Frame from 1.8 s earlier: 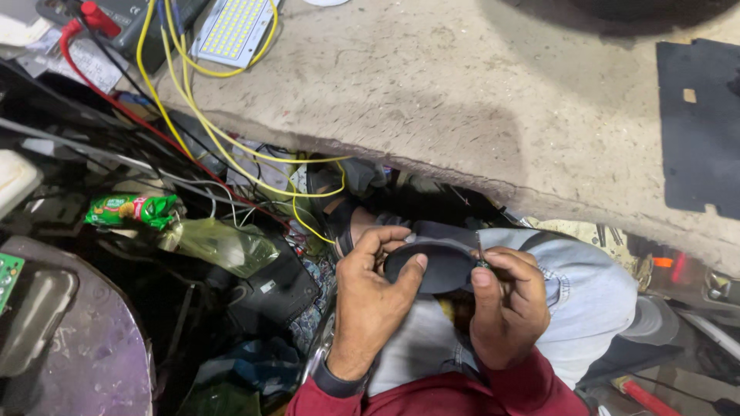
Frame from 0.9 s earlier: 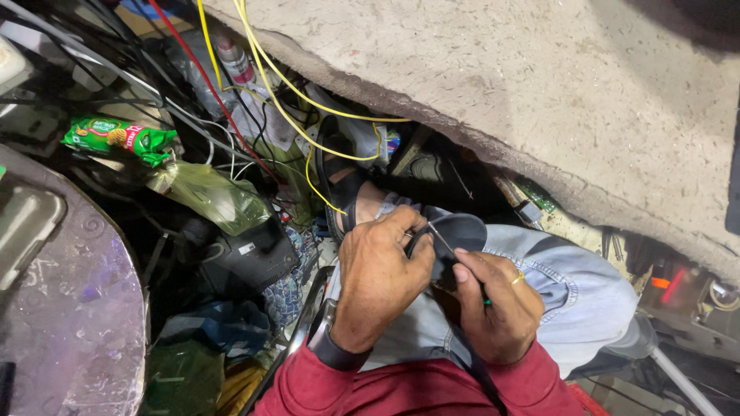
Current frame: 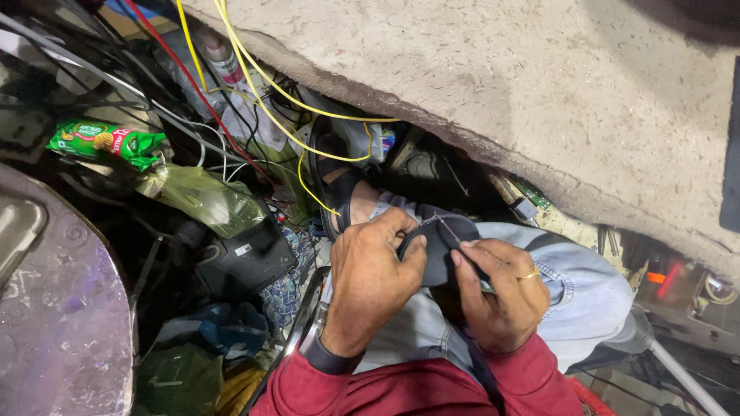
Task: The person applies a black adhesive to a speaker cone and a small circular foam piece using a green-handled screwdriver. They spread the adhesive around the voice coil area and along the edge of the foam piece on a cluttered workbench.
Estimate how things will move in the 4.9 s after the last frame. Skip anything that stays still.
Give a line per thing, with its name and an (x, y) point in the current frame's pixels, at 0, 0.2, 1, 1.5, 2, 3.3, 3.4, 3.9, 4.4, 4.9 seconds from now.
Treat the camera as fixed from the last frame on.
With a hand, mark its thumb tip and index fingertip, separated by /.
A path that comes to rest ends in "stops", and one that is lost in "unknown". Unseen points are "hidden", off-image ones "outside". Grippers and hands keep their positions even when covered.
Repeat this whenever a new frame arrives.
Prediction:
black circular foam piece (dust cap): (439, 247) (438, 247) (432, 263) (668, 354) outside (508, 273) (500, 275) (495, 263) stops
green-handled screwdriver: (468, 253) (459, 259) (543, 297) outside outside (573, 301) (560, 296) (528, 284) (540, 278) (550, 278)
left hand: (421, 238)/(411, 233) (421, 236)/(411, 233) (418, 249)/(407, 244) (638, 311)/(625, 305) (712, 304)/(728, 292) (484, 267)/(477, 249) (478, 266)/(469, 247) (474, 261)/(466, 243) (472, 261)/(467, 242) (473, 262)/(468, 249)
right hand: (456, 253)/(468, 247) (450, 257)/(462, 254) (532, 285)/(559, 283) outside outside (570, 311)/(576, 288) (552, 303)/(561, 280) (524, 291)/(531, 271) (532, 283)/(538, 264) (539, 279)/(548, 261)

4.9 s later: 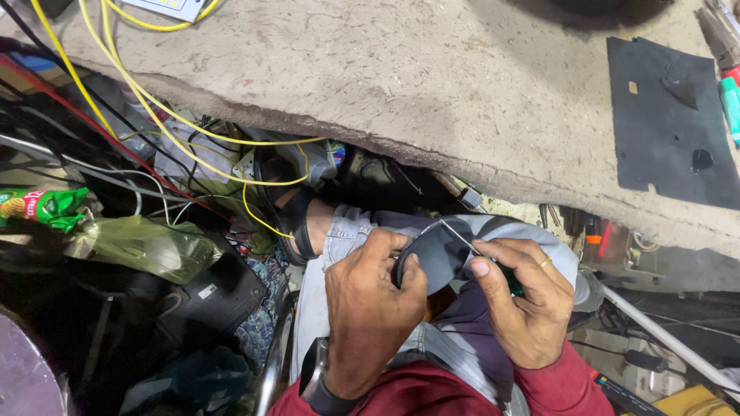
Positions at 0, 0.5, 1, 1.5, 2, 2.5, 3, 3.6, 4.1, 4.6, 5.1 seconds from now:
green-handled screwdriver: (484, 259) (482, 254) (496, 249) (479, 260) (471, 258) (456, 267) (443, 277) (441, 279) (439, 283) (474, 256) (491, 254)
right hand: (475, 262)/(480, 243) (470, 263)/(482, 243) (485, 259)/(501, 244) (467, 265)/(483, 251) (456, 264)/(475, 249) (444, 273)/(463, 258) (435, 278)/(450, 271) (434, 279)/(446, 270) (433, 280)/(449, 273) (459, 260)/(479, 250) (477, 256)/(495, 244)

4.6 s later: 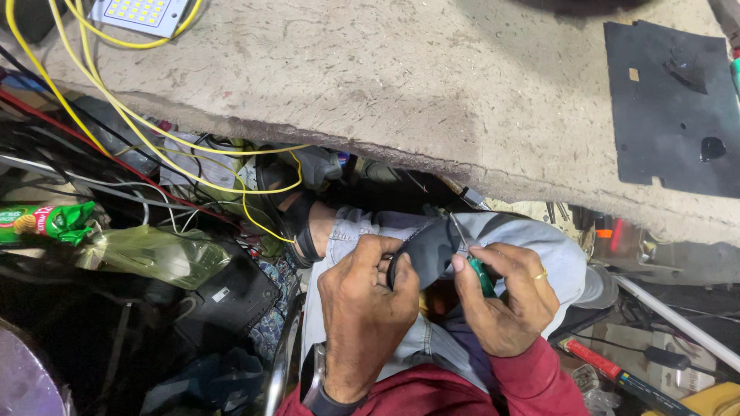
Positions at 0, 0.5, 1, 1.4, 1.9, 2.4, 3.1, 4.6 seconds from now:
black circular foam piece (dust cap): (424, 254) (427, 255) (415, 276) (410, 263) (404, 262) (408, 263) (408, 265) (660, 259)
green-handled screwdriver: (471, 255) (490, 252) (465, 267) (442, 278) (435, 272) (425, 265) (467, 257) outside
left hand: (406, 256)/(397, 246) (406, 257)/(394, 247) (398, 268)/(379, 216) (390, 257)/(380, 233) (387, 257)/(378, 246) (388, 260)/(381, 249) (390, 258)/(380, 246) (607, 228)/(635, 216)
right hand: (456, 260)/(475, 250) (475, 254)/(492, 242) (453, 269)/(471, 257) (432, 275)/(446, 269) (432, 274)/(433, 260) (422, 270)/(428, 255) (458, 260)/(477, 256) outside

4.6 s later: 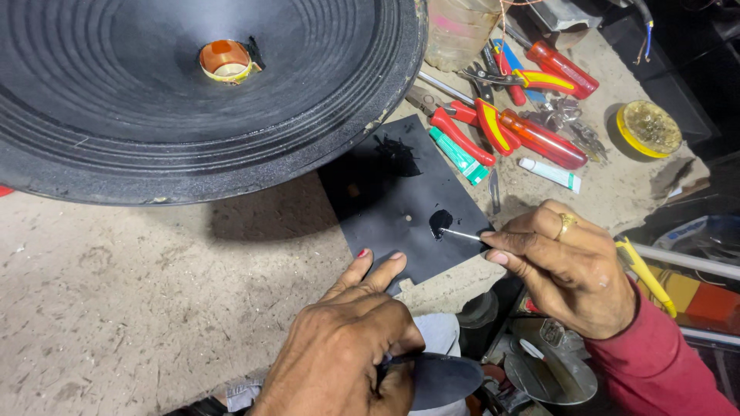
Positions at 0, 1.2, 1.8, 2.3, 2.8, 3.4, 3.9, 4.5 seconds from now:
black circular foam piece (dust cap): (434, 380) outside outside outside outside outside stops
green-handled screwdriver: (489, 240) outside outside outside outside outside outside outside
left hand: (387, 365)/(399, 346) outside outside outside outside outside stops
right hand: (493, 259)/(487, 234) outside outside outside outside/(368, 415) outside outside outside

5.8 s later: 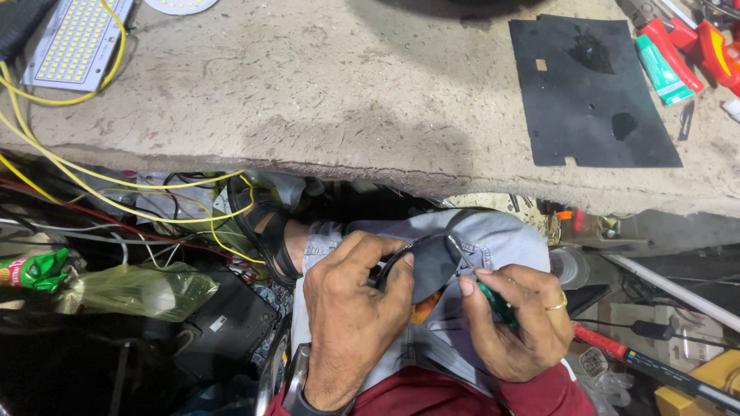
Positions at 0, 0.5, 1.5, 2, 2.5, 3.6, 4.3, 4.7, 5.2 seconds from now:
black circular foam piece (dust cap): (421, 267) (422, 270) (575, 226) (578, 234) (588, 213) (438, 252) (432, 260) stops
green-handled screwdriver: (479, 278) (467, 281) (687, 121) (679, 127) (692, 131) (471, 248) (484, 244) (480, 246) (463, 254)
left hand: (407, 257)/(399, 247) (404, 262)/(396, 249) (545, 209)/(560, 199) (537, 213)/(556, 205) (569, 200)/(572, 189) (418, 248)/(403, 230) (416, 253)/(401, 241) stops
right hand: (465, 279)/(484, 270) (454, 282)/(473, 271) (679, 139)/(688, 111) (682, 144)/(678, 121) (718, 135)/(696, 132) (473, 258)/(474, 235) (473, 252)/(482, 233) (470, 253)/(480, 238) (455, 265)/(462, 250)

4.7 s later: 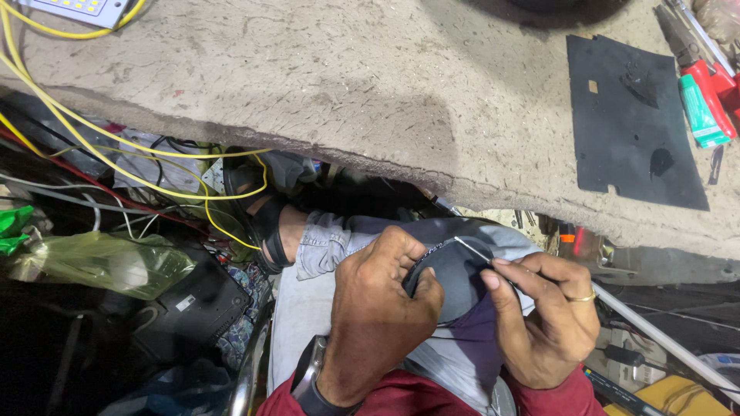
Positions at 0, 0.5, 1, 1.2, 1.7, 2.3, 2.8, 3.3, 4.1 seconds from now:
black circular foam piece (dust cap): (449, 278) (451, 274) (451, 272) (452, 269) (451, 274) (450, 270) (455, 266) (616, 260) (611, 255)
green-handled screwdriver: (498, 270) (480, 277) (484, 280) (467, 287) (498, 264) (488, 272) (570, 295) (738, 170) (711, 165)
left hand: (431, 270)/(420, 253) (432, 268)/(420, 257) (431, 269)/(419, 253) (430, 269)/(418, 252) (429, 267)/(419, 256) (431, 267)/(419, 257) (433, 251)/(427, 239) (581, 231)/(599, 219) (581, 226)/(585, 220)
right hand: (484, 275)/(501, 263) (468, 286)/(482, 273) (472, 285)/(485, 275) (460, 292)/(470, 282) (488, 271)/(506, 260) (475, 279)/(493, 267) (553, 293)/(585, 283) (728, 182)/outside (709, 189)/(721, 148)

